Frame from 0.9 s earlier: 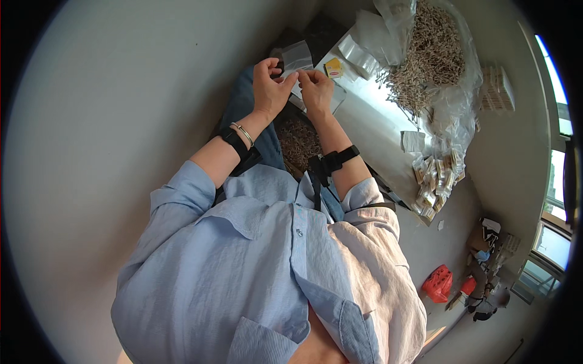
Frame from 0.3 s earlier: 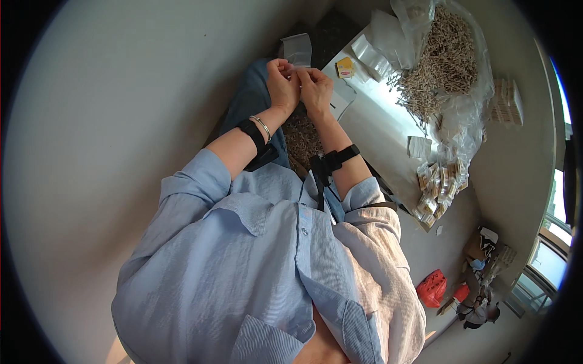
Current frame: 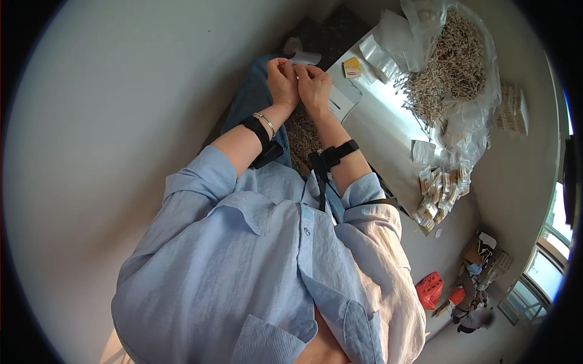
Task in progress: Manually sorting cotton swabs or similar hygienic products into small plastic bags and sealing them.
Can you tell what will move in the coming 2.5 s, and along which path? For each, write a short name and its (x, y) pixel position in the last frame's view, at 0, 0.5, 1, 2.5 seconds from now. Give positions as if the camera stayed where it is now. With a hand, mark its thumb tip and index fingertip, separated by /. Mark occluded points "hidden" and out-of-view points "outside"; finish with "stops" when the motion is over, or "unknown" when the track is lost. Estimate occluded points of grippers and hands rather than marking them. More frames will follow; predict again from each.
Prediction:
small clear plastic bag: (304, 59) (288, 58) (291, 53) (290, 66)
left hand: (291, 61)/(283, 61) (287, 64)/(286, 65) (293, 62)/(291, 60) (289, 79)/(288, 78)
right hand: (300, 67)/(300, 68) (302, 60)/(303, 52) (305, 57)/(305, 53) (306, 66)/(304, 64)

